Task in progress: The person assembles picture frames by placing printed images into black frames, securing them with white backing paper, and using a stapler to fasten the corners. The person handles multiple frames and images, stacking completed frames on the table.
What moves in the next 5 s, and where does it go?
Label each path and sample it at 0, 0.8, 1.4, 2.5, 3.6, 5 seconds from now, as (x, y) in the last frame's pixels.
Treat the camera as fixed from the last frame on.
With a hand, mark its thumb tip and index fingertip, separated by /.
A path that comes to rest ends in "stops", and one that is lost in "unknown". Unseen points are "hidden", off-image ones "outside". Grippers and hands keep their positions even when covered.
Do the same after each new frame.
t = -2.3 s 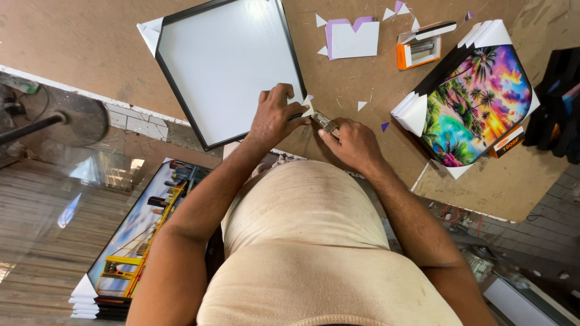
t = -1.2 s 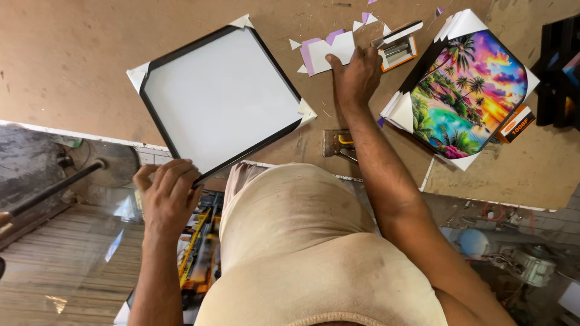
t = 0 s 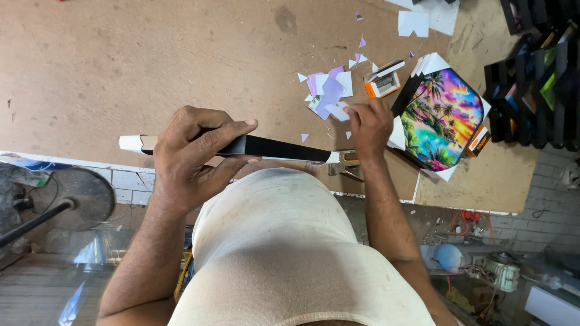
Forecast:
black frame with blue picture: (237, 148) (233, 149) (255, 157) (225, 105) (242, 98) (455, 126)
metal staple gun with yellow grip: (348, 161) (348, 161) (348, 161) (327, 163) (349, 159) (359, 164)
notched white paper corner: (338, 110) (284, 141) (302, 165) (291, 137) (301, 137) hidden
left hand: (261, 159)/(249, 126) (286, 149)/(261, 114) (297, 181)/(289, 145) (291, 153)/(287, 142) (258, 158)/(249, 153) (408, 147)/(413, 114)
right hand: (349, 106)/(356, 106) (313, 149)/(329, 133) (298, 140)/(288, 149) (324, 169)/(335, 170) (342, 159)/(356, 154) (448, 178)/(458, 171)

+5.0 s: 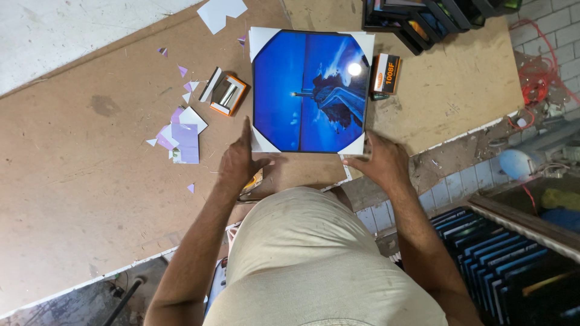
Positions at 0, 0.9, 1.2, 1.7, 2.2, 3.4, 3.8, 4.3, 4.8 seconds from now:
black frame with blue picture: (310, 91) (282, 107) stops
black frame with pink picture: hidden hidden outside outside outside outside outside outside (14, 306)
notched white paper corner: hidden hidden hidden hidden (170, 143) (14, 307) (43, 310) (38, 299) (95, 269)
left hand: (269, 154)/(244, 118) outside outside outside outside (10, 321)/outside outside (47, 320)/outside (59, 313)/(46, 306)
right hand: (350, 156)/(367, 133) (383, 181)/(397, 173) (380, 190)/(393, 182) (202, 187)/(203, 172) (176, 158)/(179, 152) (41, 309)/(36, 284) (40, 287)/(75, 290) (51, 289)/(77, 272) (90, 242)/(98, 244)

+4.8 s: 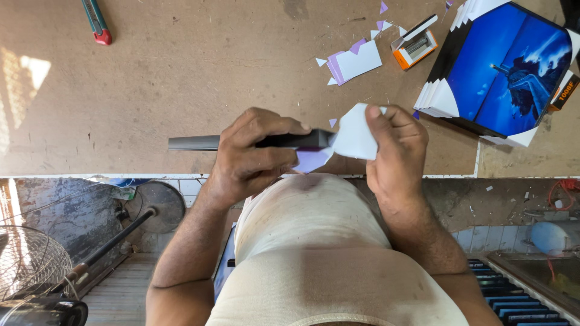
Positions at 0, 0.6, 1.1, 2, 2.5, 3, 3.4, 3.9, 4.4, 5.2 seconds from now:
black frame with pink picture: (258, 141) (237, 141) (219, 137) (215, 143) (219, 147) (221, 147) (209, 153) (218, 152) (247, 155) (244, 111)
notched white paper corner: (343, 141) (373, 181) hidden hidden hidden hidden hidden hidden hidden hidden
notched white paper corner: (359, 61) (359, 61) (345, 65) (292, 112) (279, 122) (272, 133) (256, 139) (267, 149) (292, 156) (313, 125)
left hand: (300, 168)/(293, 156) (265, 170)/(245, 130) (239, 146)/(220, 118) (281, 152)/(250, 88) (267, 129)/(245, 124) (270, 145)/(254, 122) (268, 147)/(230, 129) (267, 162)/(260, 136) (286, 169)/(284, 127) (316, 138)/(314, 128)
right hand: (377, 108)/(368, 116) (371, 180)/(379, 176) (343, 72)/(374, 58) (322, 126)/(339, 106) (314, 133)/(323, 114) (288, 145)/(293, 114) (293, 151)/(299, 125) (294, 157)/(299, 132) (291, 137)/(284, 145) (369, 163)/(374, 146)

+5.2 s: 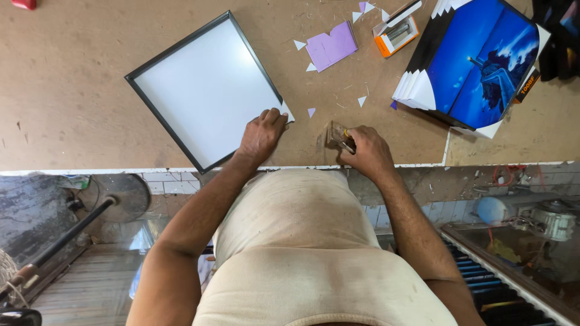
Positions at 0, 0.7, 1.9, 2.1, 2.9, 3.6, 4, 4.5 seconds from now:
black frame with pink picture: (207, 92) (210, 96) (197, 132) (176, 181) (168, 179) (188, 171) (181, 161) (212, 101)
metal staple gun with yellow grip: (342, 139) (297, 128) (322, 157) (322, 157) (322, 157) (322, 157) (322, 157) (330, 143)
notched white paper corner: (286, 112) (292, 109) (300, 110) (279, 144) hidden hidden (295, 118) (243, 30)
notched white paper corner: hidden hidden (342, 43) (349, 33) (254, 139) (257, 169) (264, 142) (292, 120)
left hand: (288, 126)/(287, 115) (295, 126)/(288, 115) (182, 203)/(176, 197) (192, 185)/(167, 171) (238, 154)/(199, 150) (262, 192)/(214, 122) (266, 171)/(257, 135) (294, 134)/(288, 128)
right hand: (343, 153)/(350, 134) (302, 135)/(318, 134) (340, 53)/(345, 48) (371, 43)/(370, 39) (283, 141)/(292, 127) (273, 133)/(279, 154) (342, 111)/(351, 110) (341, 154)/(347, 137)

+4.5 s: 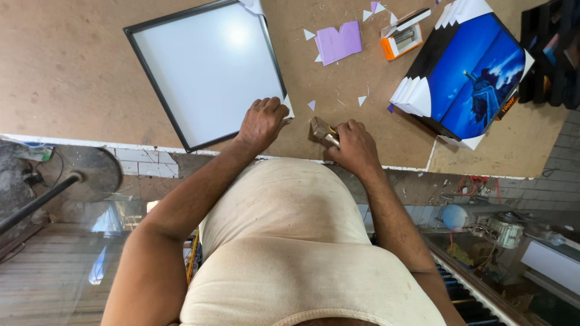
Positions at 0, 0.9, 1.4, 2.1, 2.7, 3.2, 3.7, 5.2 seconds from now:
black frame with pink picture: (208, 74) (215, 67) (216, 61) (190, 137) (179, 109) (171, 120) (215, 129) (204, 65)
metal staple gun with yellow grip: (325, 134) (299, 120) (336, 118) (328, 141) (328, 141) hidden hidden (296, 112)
notched white paper corner: (253, 6) hidden hidden hidden hidden hidden hidden (122, 24)
notched white paper corner: (288, 108) (292, 102) (290, 102) (301, 105) hidden hidden hidden outside
notched white paper corner: hidden hidden hidden (328, 39) (313, 62) (246, 92) (287, 138) (283, 93)
left hand: (288, 122)/(284, 115) (292, 119)/(286, 107) (211, 152)/(197, 133) (180, 150)/(175, 133) (254, 121)/(219, 65) (240, 122)/(214, 105) (276, 157)/(282, 115) (287, 118)/(282, 102)
right hand: (331, 148)/(340, 133) (298, 124)/(314, 128) (333, 115)/(353, 108) (335, 38)/(340, 40) (337, 104)/(348, 79) (283, 108)/(290, 94) (276, 109)/(279, 128) (288, 124)/(308, 125)

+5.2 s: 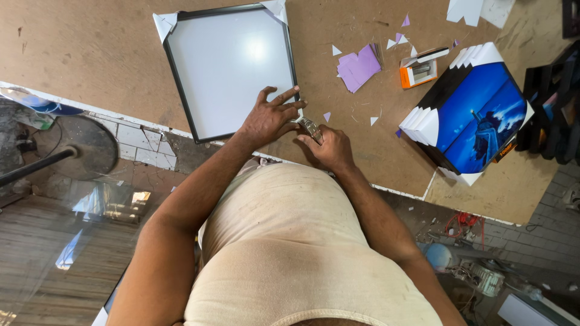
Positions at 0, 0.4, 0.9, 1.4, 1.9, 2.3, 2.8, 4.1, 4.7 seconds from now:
black frame with pink picture: (231, 72) (231, 77) (230, 88) (231, 127) (226, 129) (242, 131) (259, 114) (241, 69) (367, 94)
metal staple gun with yellow grip: (310, 129) (336, 146) (345, 156) (345, 156) (345, 156) (345, 156) (345, 156) (311, 140) (382, 161)
notched white paper corner: (165, 24) (164, 32) (143, 33) (113, 124) (110, 123) (136, 114) (145, 109) (197, 126) hidden
notched white paper corner: (276, 10) (274, 17) (270, 22) hidden hidden hidden hidden (185, 12) hidden
notched white paper corner: (299, 110) (295, 120) (320, 117) hidden hidden hidden hidden (294, 20) hidden
notched white paper corner: hidden hidden (358, 70) (356, 104) (297, 116) (305, 132) (300, 106) (296, 123) hidden
left hand: (299, 134)/(296, 118) (241, 150)/(233, 134) (196, 168)/(192, 153) (283, 137)/(272, 91) (279, 124)/(248, 100) (283, 148)/(270, 130) (293, 123)/(295, 94) (290, 141)/(291, 124) (310, 123)/(306, 109)
right hand: (299, 139)/(317, 143) (330, 146)/(344, 146) (352, 84)/(357, 79) (365, 141)/(372, 129) (308, 130)/(320, 115) (314, 124)/(315, 116) (346, 114)/(348, 118) (301, 143)/(314, 148) (387, 154)/(396, 144)

